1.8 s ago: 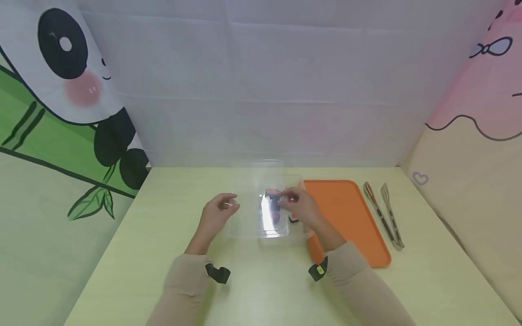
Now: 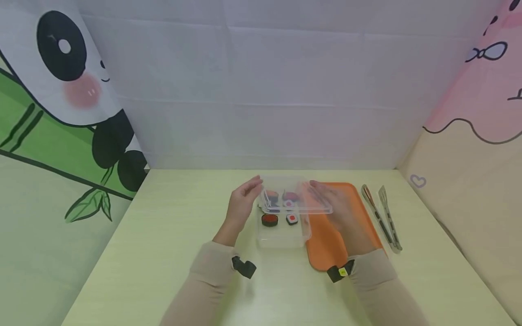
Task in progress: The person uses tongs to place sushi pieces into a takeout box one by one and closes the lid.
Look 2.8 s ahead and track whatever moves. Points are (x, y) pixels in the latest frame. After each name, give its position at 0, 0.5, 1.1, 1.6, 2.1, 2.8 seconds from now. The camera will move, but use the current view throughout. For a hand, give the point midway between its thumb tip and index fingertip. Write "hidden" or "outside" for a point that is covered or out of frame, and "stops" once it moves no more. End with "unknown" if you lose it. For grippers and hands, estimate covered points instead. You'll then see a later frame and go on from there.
clear plastic box lid: (294, 195) (279, 207) stops
left hand: (254, 183) (253, 194) (253, 196) (253, 204) (253, 204) (252, 194)
right hand: (304, 184) (295, 191) (294, 191) (294, 200) (294, 200) (294, 190)

